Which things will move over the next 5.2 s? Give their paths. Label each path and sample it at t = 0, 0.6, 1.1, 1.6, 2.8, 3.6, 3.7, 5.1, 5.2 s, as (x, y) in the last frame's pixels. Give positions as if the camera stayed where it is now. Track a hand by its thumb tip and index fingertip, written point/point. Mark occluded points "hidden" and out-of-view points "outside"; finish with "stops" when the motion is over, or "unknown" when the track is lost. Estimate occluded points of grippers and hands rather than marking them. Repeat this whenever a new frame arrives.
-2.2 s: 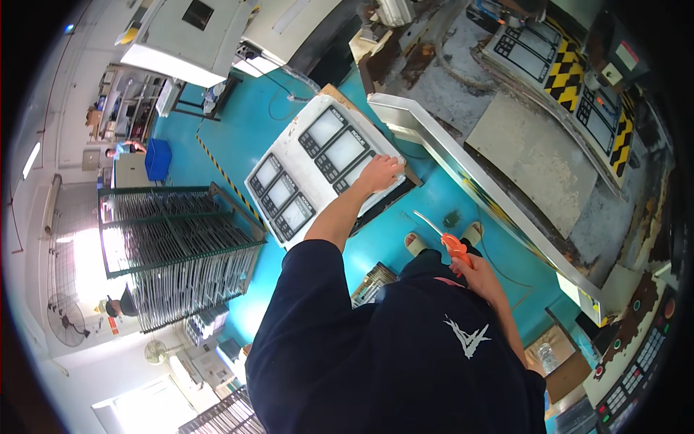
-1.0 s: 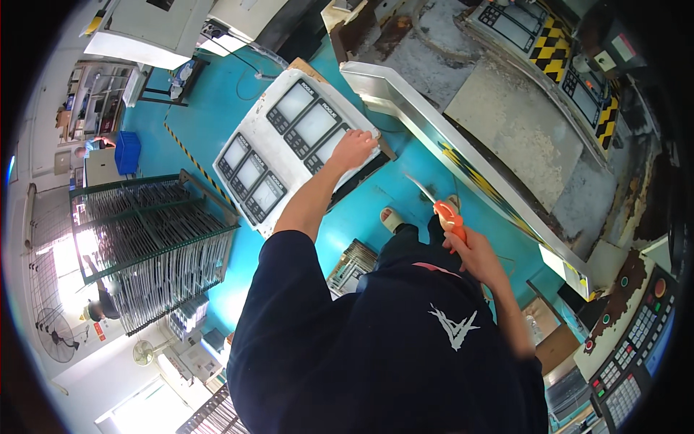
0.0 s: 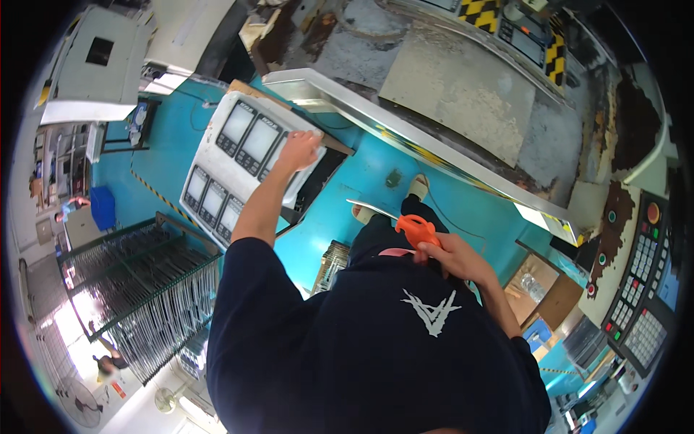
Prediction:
orange air blow gun: (418, 231) (402, 227) (401, 226) (406, 226) (379, 205) (351, 176) (344, 183) (383, 187) (384, 188)
clear sheet with three black printed panels: (258, 141) (260, 140) (260, 140) (259, 143) (262, 150) (125, 201) (124, 197) (169, 168) (177, 169)
left hand: (312, 152)/(316, 144) (315, 154)/(317, 147) (316, 155)/(317, 148) (319, 154)/(321, 146) (274, 189)/(281, 190) (147, 244)/(150, 230) (146, 243)/(149, 229) (177, 217)/(183, 203) (185, 213)/(190, 200)
right hand: (421, 244)/(422, 254) (407, 241)/(409, 248) (404, 239)/(407, 246) (406, 239)/(407, 248) (387, 219)/(390, 228) (363, 188)/(365, 204) (356, 194)/(360, 210) (389, 199)/(384, 214) (391, 199)/(386, 214)

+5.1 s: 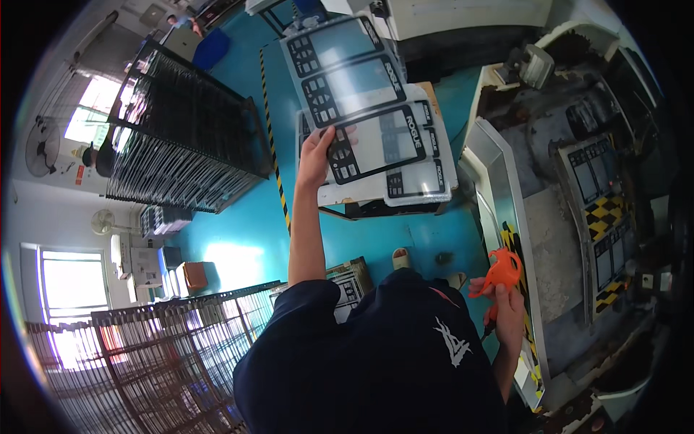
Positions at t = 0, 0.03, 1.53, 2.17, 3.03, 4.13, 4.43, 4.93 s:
orange air blow gun: (502, 270) (501, 271) (488, 295) (494, 312) (476, 314) stops
clear sheet with three black printed panels: (354, 89) (356, 96) (402, 147) (407, 146) (407, 146) (408, 145) (404, 145) (399, 144)
left hand: (326, 128)/(339, 123) (333, 132)/(344, 128) (387, 170)/(373, 158) (441, 197)/(447, 195) (441, 193)/(445, 193) (439, 195)/(445, 191) (440, 196)/(448, 194) (436, 197)/(425, 193)
right hand: (501, 281)/(484, 285) (501, 282)/(484, 286) (485, 304)/(472, 312) (487, 321)/(476, 326) (470, 322)/(464, 317) (465, 328)/(458, 322) stops

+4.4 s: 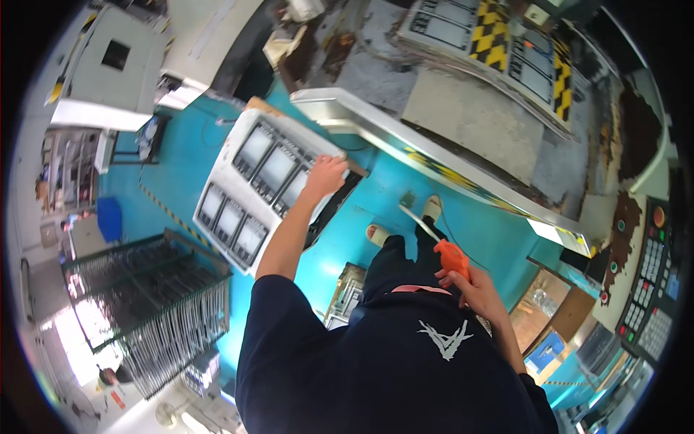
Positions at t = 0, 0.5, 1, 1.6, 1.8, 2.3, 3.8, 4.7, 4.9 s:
orange air blow gun: (452, 259) (446, 258) (440, 255) (427, 238) (430, 235) (443, 231) (417, 205) (428, 224) (424, 223)
clear sheet with three black printed panels: (273, 171) (265, 179) (268, 190) (212, 198) (179, 199) (262, 158) (278, 169) stops
left hand: (338, 177)/(343, 169) (332, 186)/(322, 191) (271, 208)/(253, 215) (214, 248)/(214, 249) (201, 254)/(202, 250) (256, 205)/(257, 205) (282, 203)/(286, 204) (283, 204)/(281, 209) (277, 200)/(275, 202)
right hand: (450, 272)/(443, 270) (445, 270)/(438, 270) (440, 268)/(433, 266) (429, 253)/(423, 255) (430, 249)/(425, 252) (444, 244)/(439, 251) (421, 217)/(421, 223) (430, 232)/(429, 240) (425, 232)/(425, 239)

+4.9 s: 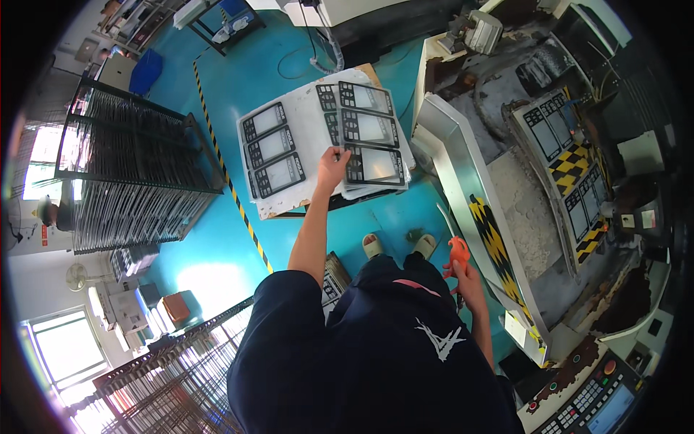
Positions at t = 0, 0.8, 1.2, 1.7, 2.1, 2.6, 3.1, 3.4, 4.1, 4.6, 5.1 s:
orange air blow gun: (459, 254) (450, 227) (448, 222) (454, 225) (455, 226) (453, 227) (469, 214) (449, 214) (446, 228) (462, 215) (464, 244)
clear sheet with three black printed panels: (370, 128) (210, 53) (218, 83) (238, 70) (257, 59) (248, 73) (223, 103) (235, 105) (273, 115) (308, 120) (349, 112)
left hand: (348, 152)/(343, 153) (226, 148)/(206, 145) (236, 156)/(218, 155) (238, 149)/(225, 144) (235, 140)/(232, 133) (274, 146)/(276, 149) (268, 156)/(269, 168) (266, 168)/(271, 165) (285, 171)/(289, 172) (290, 165)/(300, 155) (317, 146)/(315, 146)
right hand: (457, 261)/(449, 267) (449, 237)/(443, 240) (448, 230)/(443, 239) (455, 232)/(448, 240) (455, 236)/(447, 241) (459, 235)/(449, 248) (470, 227)/(458, 240) (449, 224)/(448, 232) (443, 237)/(445, 243) (456, 226)/(453, 234) (462, 255)/(455, 257)

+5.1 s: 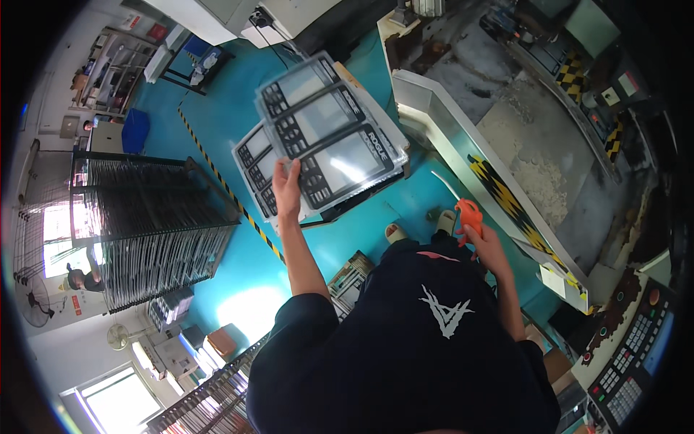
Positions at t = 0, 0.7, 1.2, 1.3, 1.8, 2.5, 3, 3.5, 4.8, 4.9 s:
orange air blow gun: (468, 216) (450, 227) (452, 225) (451, 225) (449, 216) (461, 214) (495, 203) (583, 242) (486, 229) (487, 228)
clear sheet with three black printed panels: (319, 119) (350, 117) (355, 112) (354, 114) (359, 124) (364, 126) stops
left hand: (300, 160)/(299, 160) (327, 148)/(324, 150) (325, 140)/(325, 143) (324, 140)/(324, 144) (331, 150)/(330, 153) (333, 158)/(325, 151) (337, 182)/(328, 171) (353, 255)/(355, 251) (359, 234)/(359, 231) (359, 235)/(360, 233)
right hand: (468, 227)/(463, 231) (448, 238)/(446, 241) (448, 236)/(447, 240) (449, 235)/(447, 240) (447, 228)/(447, 233) (457, 225)/(453, 226) (486, 213)/(481, 213) (577, 237)/(573, 237) (486, 249)/(492, 239) (487, 249)/(493, 236)

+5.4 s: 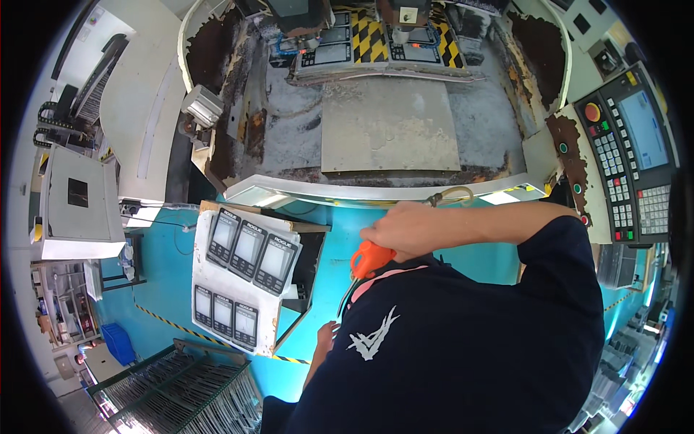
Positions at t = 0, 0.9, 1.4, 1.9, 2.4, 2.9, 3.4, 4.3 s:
orange air blow gun: (371, 256) (506, 148) (526, 149) (525, 155) (515, 174) (529, 168) (492, 167) (491, 185)
left hand: (334, 320)/(336, 318) (327, 284)/(349, 273) (401, 368)/(449, 320) (408, 357)/(447, 315) (416, 350)/(456, 315) (405, 354)/(444, 312) (415, 329)/(440, 303) (427, 316)/(444, 296)
right hand: (401, 256)/(381, 240) (525, 159)/(509, 134) (524, 167)/(523, 144) (522, 165)/(517, 147) (492, 162)/(494, 153) (503, 163)/(511, 152) (485, 176)/(483, 163) (478, 190)/(481, 183)

